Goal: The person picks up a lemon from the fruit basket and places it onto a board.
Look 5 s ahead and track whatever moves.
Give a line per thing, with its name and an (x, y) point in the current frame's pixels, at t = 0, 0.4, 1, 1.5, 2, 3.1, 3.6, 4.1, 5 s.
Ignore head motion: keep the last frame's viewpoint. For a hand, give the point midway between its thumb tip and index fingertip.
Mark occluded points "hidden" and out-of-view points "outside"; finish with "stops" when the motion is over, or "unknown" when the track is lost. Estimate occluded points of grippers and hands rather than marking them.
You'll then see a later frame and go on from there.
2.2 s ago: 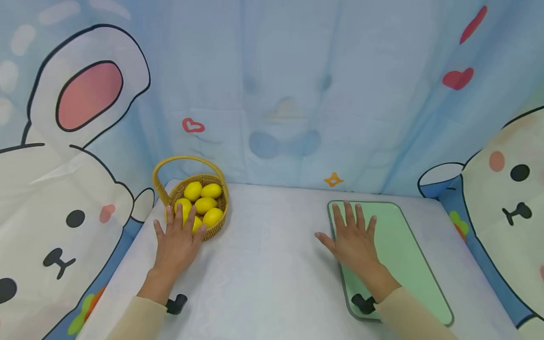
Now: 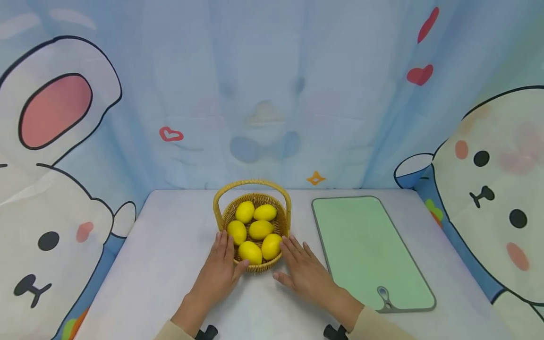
yellow lemon: (250, 252) (250, 252) (250, 252) (250, 252) (244, 256) (241, 254) (247, 255) (254, 235) (271, 234)
right hand: (292, 255) (292, 259) (293, 252) (265, 236) (257, 238) (253, 249) (257, 252) (265, 232) (282, 230)

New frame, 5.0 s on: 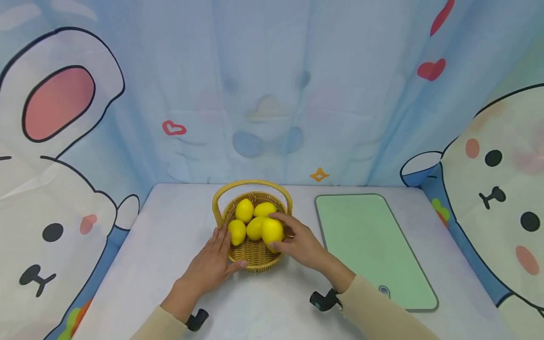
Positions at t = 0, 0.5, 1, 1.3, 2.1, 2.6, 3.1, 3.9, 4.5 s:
yellow lemon: (272, 231) (283, 232) (326, 211) (347, 200) (340, 212) stops
right hand: (283, 228) (295, 229) (336, 209) (357, 196) (349, 207) (350, 208) (351, 208) (352, 206) (357, 203)

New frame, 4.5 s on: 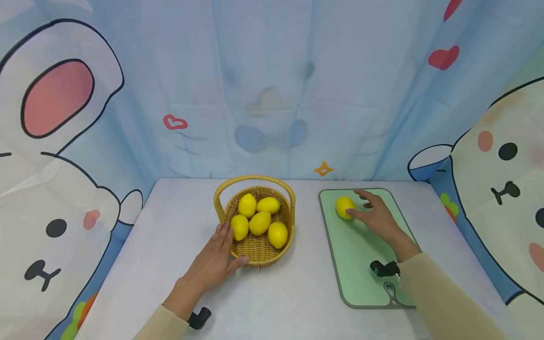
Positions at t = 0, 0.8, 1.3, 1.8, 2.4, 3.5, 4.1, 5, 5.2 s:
yellow lemon: (260, 223) (260, 223) (260, 223) (259, 226) (245, 241) (243, 245) (251, 233) (269, 222) (273, 223)
right hand: (362, 199) (304, 224) (272, 220) (271, 217) (264, 224) (253, 243) (262, 230) (281, 220) (285, 220)

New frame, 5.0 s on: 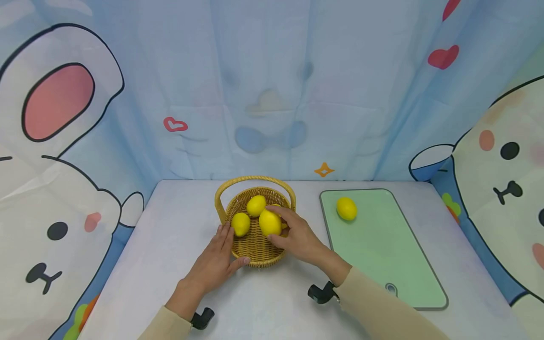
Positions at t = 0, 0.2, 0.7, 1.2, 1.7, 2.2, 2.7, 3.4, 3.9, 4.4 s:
yellow lemon: (269, 223) (273, 225) (295, 225) (348, 195) (381, 191) (372, 203) (367, 205) stops
right hand: (281, 221) (285, 222) (309, 223) (359, 194) (390, 186) (380, 198) (374, 200) stops

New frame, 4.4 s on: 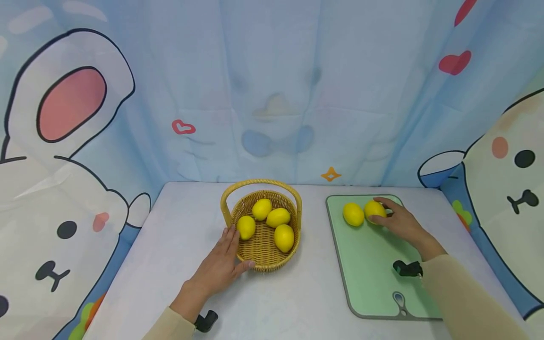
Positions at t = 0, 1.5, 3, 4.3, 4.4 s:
right hand: (383, 206) (388, 201) (286, 231) (257, 228) (256, 230)

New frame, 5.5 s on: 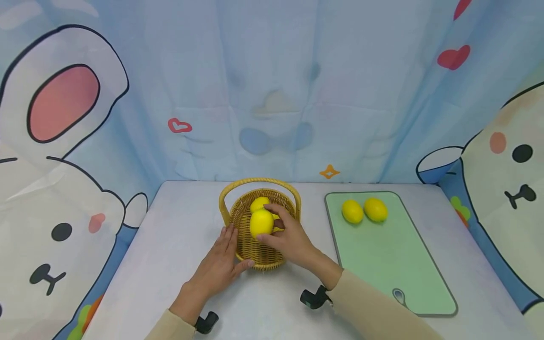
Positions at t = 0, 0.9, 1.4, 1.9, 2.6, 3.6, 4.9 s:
yellow lemon: (261, 224) (345, 215) (369, 230) (366, 238) stops
right hand: (276, 220) (357, 212) (379, 224) (374, 231) stops

